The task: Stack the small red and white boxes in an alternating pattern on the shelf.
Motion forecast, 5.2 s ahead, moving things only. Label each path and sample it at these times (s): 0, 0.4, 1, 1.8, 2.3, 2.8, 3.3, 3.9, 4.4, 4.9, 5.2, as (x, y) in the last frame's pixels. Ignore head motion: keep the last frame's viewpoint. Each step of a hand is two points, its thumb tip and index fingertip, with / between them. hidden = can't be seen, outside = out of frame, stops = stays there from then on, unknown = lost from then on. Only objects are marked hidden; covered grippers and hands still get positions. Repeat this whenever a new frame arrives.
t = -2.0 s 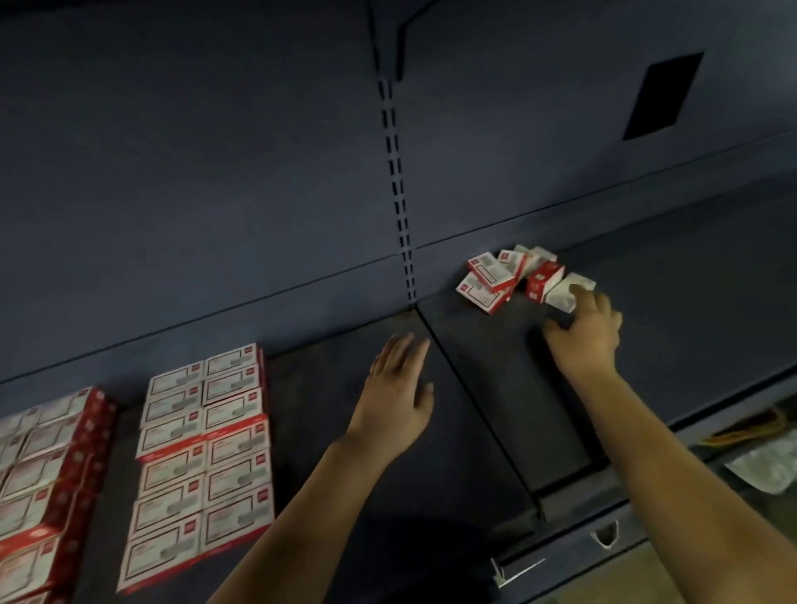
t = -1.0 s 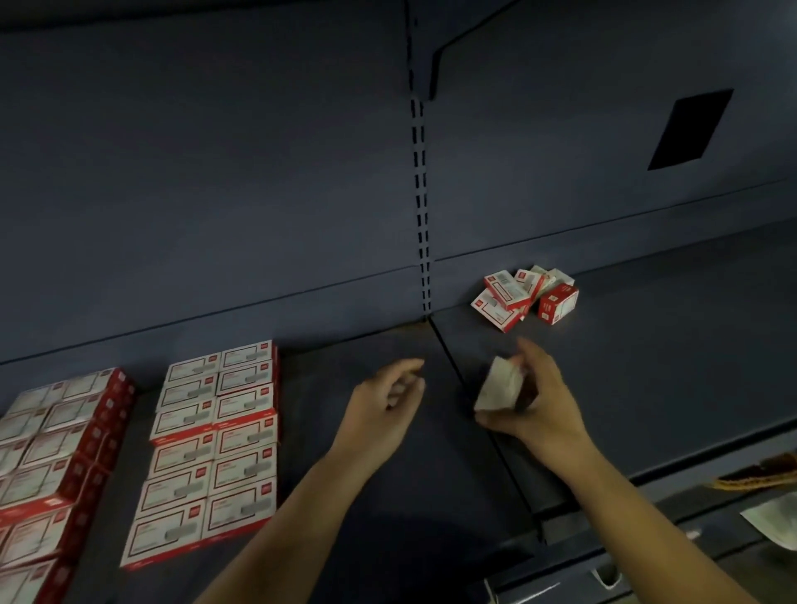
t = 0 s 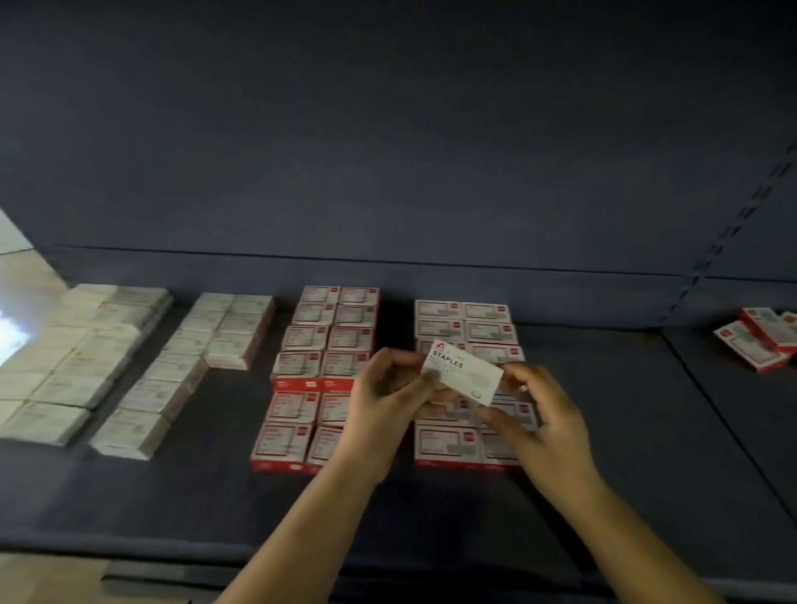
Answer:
white staples box: (462, 371) (279, 383) (55, 371) (62, 331) stops
flat red and white box: (770, 328) (770, 328) (770, 328) (770, 328) (770, 328) (770, 328) (770, 328) (771, 329) (721, 365) (701, 422) (675, 407)
left hand: (439, 375)/(431, 363) (272, 406)/(273, 353) (39, 398)/(38, 359) (42, 344)/(46, 319) (149, 390)/(166, 354) (410, 394)/(421, 365) (641, 424)/(638, 403) (627, 414)/(629, 388) (672, 395)/(670, 367) (695, 429)/(712, 402) (707, 433)/(703, 413)
right hand: (472, 409)/(487, 366) (294, 403)/(308, 359) (105, 430)/(106, 387) (122, 418)/(124, 382) (228, 386)/(245, 353) (510, 403)/(520, 371) (752, 410)/(760, 388) (769, 340)/outside (743, 394)/(753, 368) (756, 431)/(768, 392) (740, 440)/(733, 401)

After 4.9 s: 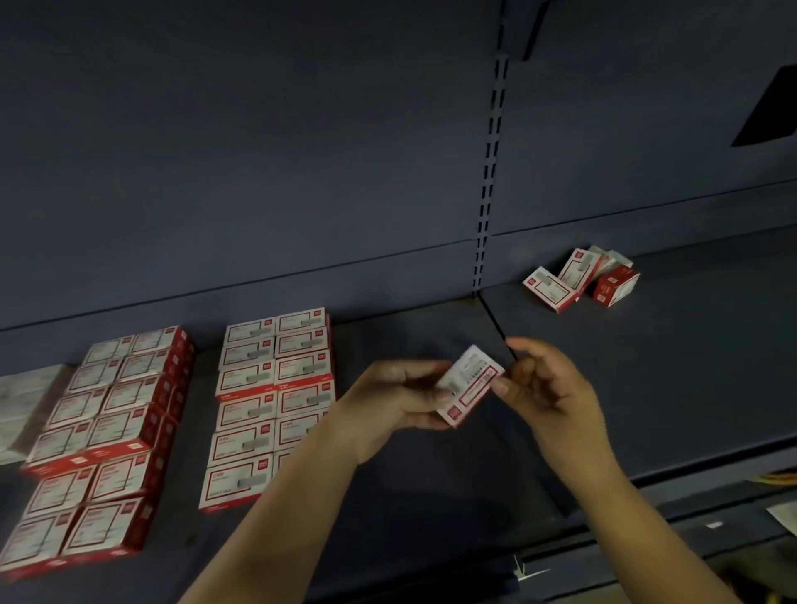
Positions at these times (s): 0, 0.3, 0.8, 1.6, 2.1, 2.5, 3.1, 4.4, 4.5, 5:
flat red and white box: (468, 385) (442, 378) (421, 365) (231, 412) (152, 498) (203, 451) (247, 408) stops
flat red and white box: (549, 288) (549, 288) (549, 288) (549, 288) (549, 288) (549, 288) (549, 288) (549, 288) (548, 287) (504, 367)
left hand: (449, 397)/(465, 365) (457, 398)/(462, 377) (367, 357)/(422, 365) (214, 425)/(221, 404) (166, 470)/(165, 421) (199, 470)/(216, 407) (234, 418)/(251, 392) (467, 395)/(471, 390) (469, 390)/(470, 391) (473, 363)/(468, 350)
right hand: (489, 387)/(497, 346) (466, 402)/(465, 364) (425, 394)/(439, 350) (222, 474)/(244, 388) (150, 519)/(125, 437) (202, 469)/(200, 421) (311, 442)/(300, 396) (546, 305)/(578, 278) (538, 306)/(573, 279) (505, 390)/(510, 360)

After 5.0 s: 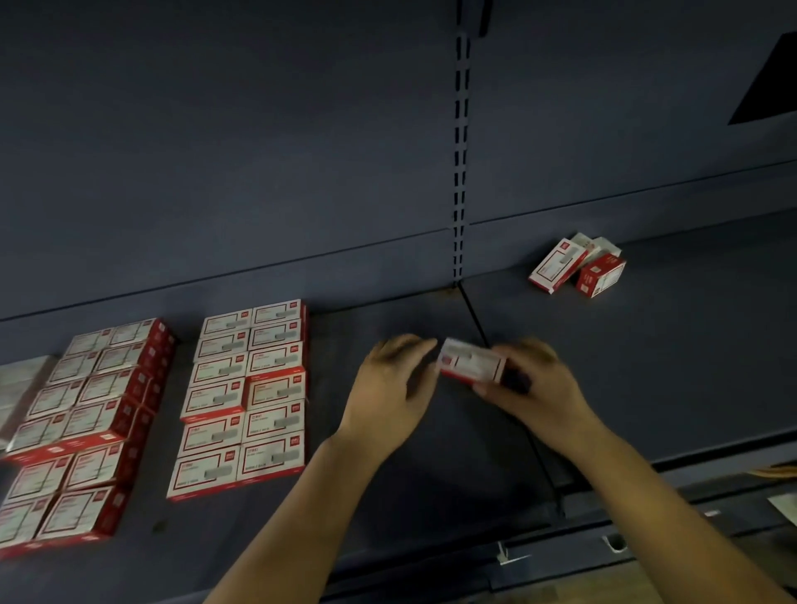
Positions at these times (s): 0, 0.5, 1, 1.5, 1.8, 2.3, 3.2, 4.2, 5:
flat red and white box: (472, 362) (413, 401) (261, 406) (273, 390) stops
flat red and white box: (558, 264) (558, 264) (558, 264) (558, 264) (558, 264) (558, 264) (548, 265) (498, 328) (370, 396)
left hand: (436, 359)/(435, 345) (409, 412)/(424, 379) (268, 418)/(262, 393) (202, 427)/(209, 387) (205, 428)/(215, 391) (317, 414)/(328, 386) (429, 381)/(432, 365) (427, 371)/(431, 353) (323, 412)/(336, 396)
right hand: (470, 386)/(481, 354) (433, 396)/(452, 360) (270, 442)/(280, 378) (293, 405)/(286, 376) (295, 400)/(286, 374) (396, 405)/(374, 380) (552, 264)/(569, 244) (504, 352)/(506, 320) (383, 430)/(378, 375)

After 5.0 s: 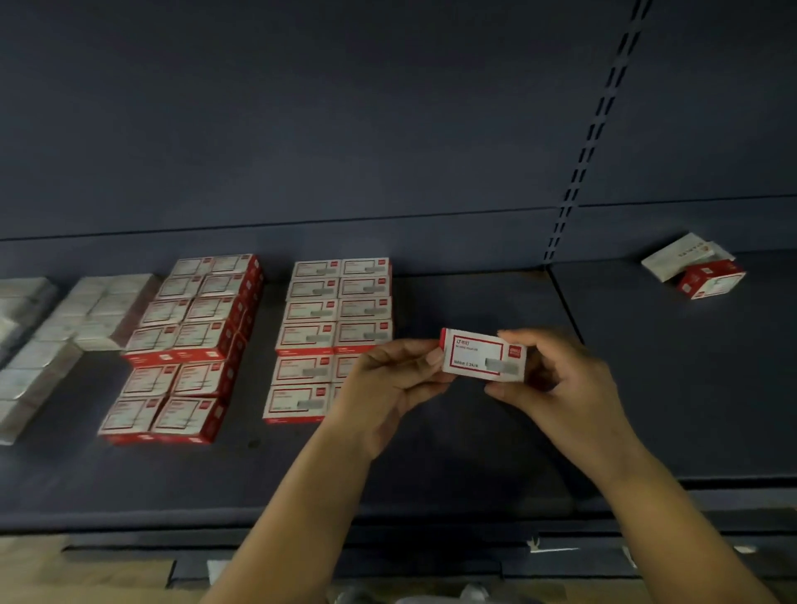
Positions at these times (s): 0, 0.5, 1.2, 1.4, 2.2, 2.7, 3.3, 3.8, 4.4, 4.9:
flat red and white box: (483, 356) (340, 374) (309, 364) (310, 363) (299, 363) stops
chunky red and white box: (711, 280) (711, 280) (711, 280) (711, 280) (711, 280) (696, 275) (645, 363) (561, 367) (448, 369) (345, 372)
left hand: (438, 362)/(447, 351) (294, 389)/(309, 352) (292, 391)/(284, 377) (289, 391)/(292, 375) (534, 382)/(541, 374) (553, 362)/(554, 356) (603, 362)/(619, 354) (552, 361)/(546, 341) (428, 393)/(416, 327) (305, 378)/(310, 358)
right hand: (486, 392)/(493, 337) (346, 411)/(341, 349) (344, 411)/(342, 372) (355, 410)/(354, 375) (677, 347)/(681, 326) (681, 282)/(737, 270) (627, 384)/(684, 341) (589, 402)/(589, 356) (462, 391)/(454, 348) (336, 388)/(343, 373)

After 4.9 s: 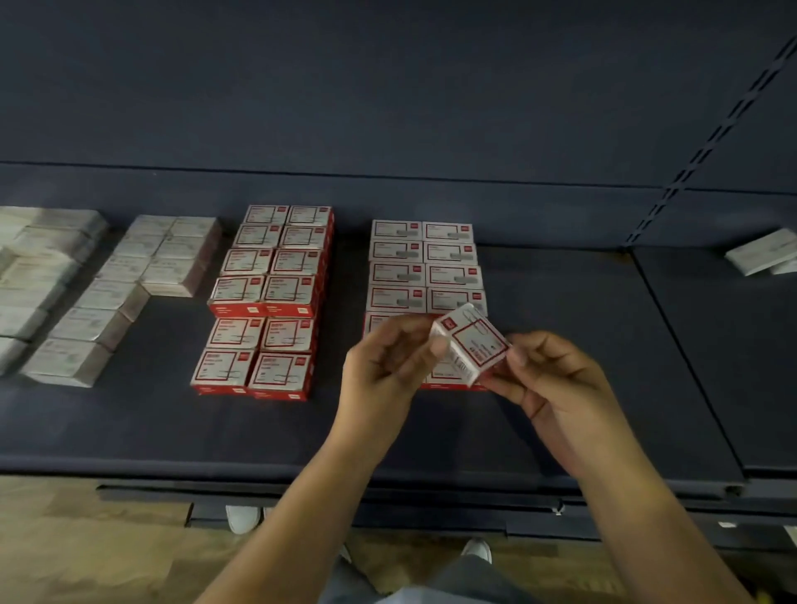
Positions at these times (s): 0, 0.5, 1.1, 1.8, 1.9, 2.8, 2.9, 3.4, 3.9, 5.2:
chunky red and white box: (470, 342) (453, 363) (267, 347) (245, 324) stops
white staples box: (762, 252) (762, 252) (762, 252) (762, 252) (762, 252) (762, 252) (762, 252) (762, 252) (766, 250) (682, 348)
left hand: (445, 347)/(448, 326) (432, 331)/(454, 336) (251, 368)/(247, 307) (229, 343)/(212, 300) (225, 346)/(212, 301) (336, 368)/(344, 325) (388, 372)/(399, 328) (630, 355)/(631, 326) (662, 329)/(653, 307) (649, 359)/(656, 293)
right hand: (520, 363)/(498, 346) (437, 395)/(439, 313) (311, 377)/(305, 324) (310, 388)/(307, 352) (312, 390)/(307, 355) (415, 396)/(419, 359) (454, 398)/(458, 361) (693, 362)/(700, 331) (754, 256)/outside (690, 342)/(696, 334)

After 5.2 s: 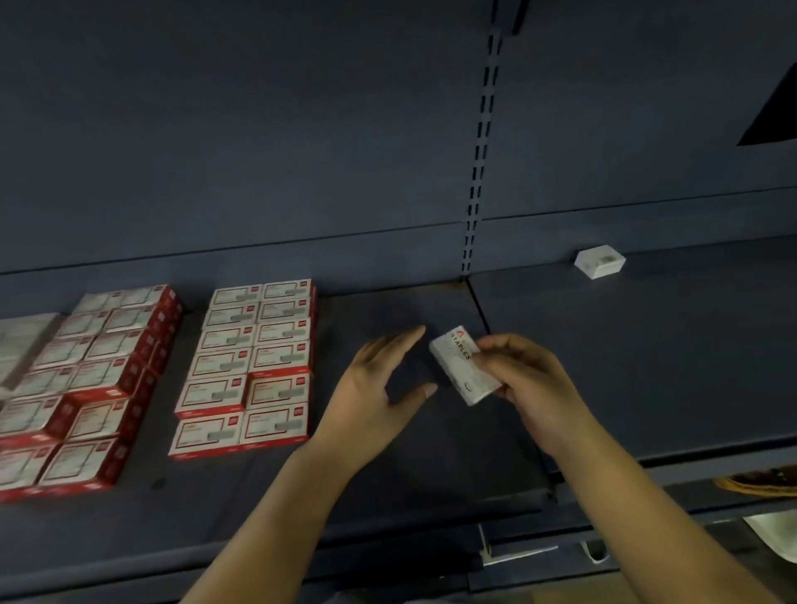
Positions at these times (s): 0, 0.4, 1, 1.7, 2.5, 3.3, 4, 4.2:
white staples box: (466, 365) (312, 393) outside outside outside hidden hidden hidden
left hand: (432, 381)/(424, 319) (308, 417)/(297, 358) outside outside outside (301, 354)/(315, 336) (460, 345)/(469, 335) (460, 347)/(469, 337)
right hand: (471, 357)/(470, 350) (316, 376)/(316, 372) outside/(9, 399) outside outside (372, 379)/(375, 358) (591, 284)/(628, 275) (579, 271)/(629, 264)

